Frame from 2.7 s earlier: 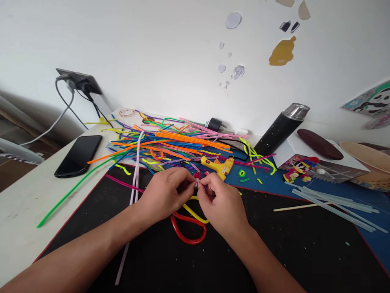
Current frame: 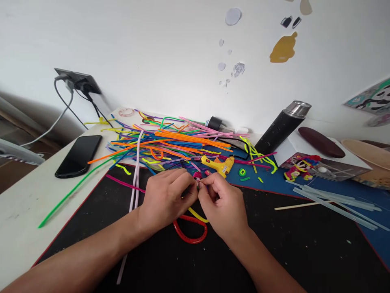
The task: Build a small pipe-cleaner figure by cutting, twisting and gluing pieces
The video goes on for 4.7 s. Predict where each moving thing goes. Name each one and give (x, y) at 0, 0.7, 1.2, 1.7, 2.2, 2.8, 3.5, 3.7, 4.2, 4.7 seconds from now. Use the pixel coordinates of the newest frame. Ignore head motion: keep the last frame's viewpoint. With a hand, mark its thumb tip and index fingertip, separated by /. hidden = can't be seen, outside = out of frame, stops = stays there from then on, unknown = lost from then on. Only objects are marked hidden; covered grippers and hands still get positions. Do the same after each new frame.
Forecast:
left hand: (193, 181)/(191, 192) (199, 176)/(193, 189) (201, 179)/(193, 188) (196, 177)/(191, 184) (197, 178)/(190, 186) (200, 182)/(194, 182) (196, 180)/(195, 184) (196, 181)/(195, 185) (200, 179)/(195, 185) (201, 180)/(193, 186)
right hand: (203, 184)/(202, 193) (205, 182)/(204, 189) (204, 183)/(200, 189) (204, 181)/(196, 182) stops

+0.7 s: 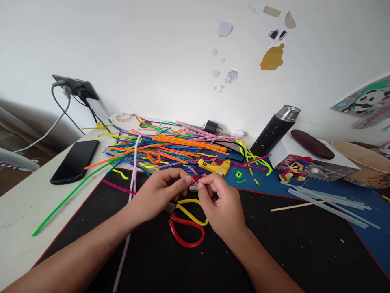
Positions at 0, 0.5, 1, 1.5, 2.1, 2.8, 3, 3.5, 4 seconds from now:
right hand: (201, 186)/(200, 192) (200, 187)/(197, 192) (200, 184)/(192, 185) stops

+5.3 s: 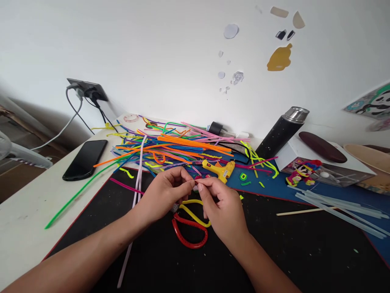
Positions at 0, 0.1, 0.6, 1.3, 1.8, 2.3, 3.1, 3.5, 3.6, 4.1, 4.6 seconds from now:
left hand: (199, 182)/(190, 187) (199, 182)/(190, 187) (200, 183)/(191, 189) (199, 182)/(192, 193) (201, 183)/(194, 192) (196, 183)/(196, 190) (199, 183)/(196, 188) (201, 187)/(196, 187) (202, 188)/(195, 188) (203, 188)/(195, 192) (199, 190)/(195, 192)
right hand: (200, 185)/(194, 187) (198, 185)/(194, 188) (196, 185)/(197, 187) (196, 185)/(197, 187) (196, 184)/(199, 186) (200, 181)/(201, 186) (199, 182)/(202, 192) stops

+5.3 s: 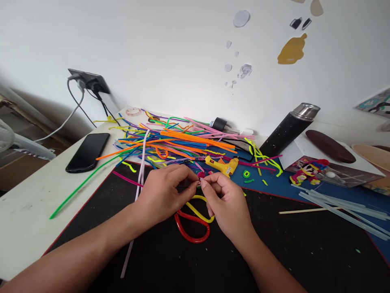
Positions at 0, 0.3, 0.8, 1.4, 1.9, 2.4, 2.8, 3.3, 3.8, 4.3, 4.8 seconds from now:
left hand: (194, 182)/(195, 185) (194, 181)/(194, 186) (202, 177)/(196, 185) (204, 188)/(198, 189) (207, 184)/(197, 189) (208, 183)/(199, 186) (202, 182)/(197, 185) (203, 186)/(202, 180) (202, 180)/(197, 175) stops
right hand: (200, 181)/(202, 189) (199, 180)/(202, 188) (201, 179)/(205, 188) (200, 181)/(204, 190) (201, 179)/(205, 189) (202, 179)/(206, 188) (200, 181)/(203, 190) (199, 182)/(200, 189) (199, 185)/(199, 181) (200, 185)/(198, 184) (200, 185)/(196, 185)

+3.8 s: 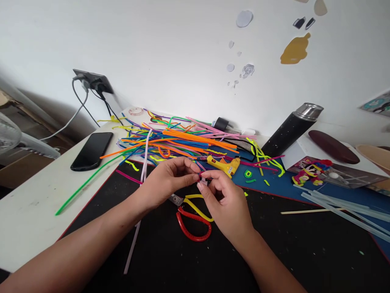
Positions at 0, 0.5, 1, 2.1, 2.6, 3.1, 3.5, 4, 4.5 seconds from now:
left hand: (205, 178)/(199, 174) (205, 177)/(200, 175) (204, 180)/(199, 172) (202, 182)/(200, 173) (201, 177)/(197, 169) (203, 181)/(201, 179) (204, 183)/(199, 184) stops
right hand: (201, 184)/(201, 180) (202, 184)/(200, 182) (202, 184)/(198, 184) (202, 183)/(200, 187) (202, 181)/(201, 185) (202, 182)/(202, 188) (201, 182)/(201, 188) (201, 182)/(200, 189) (201, 184)/(202, 194)

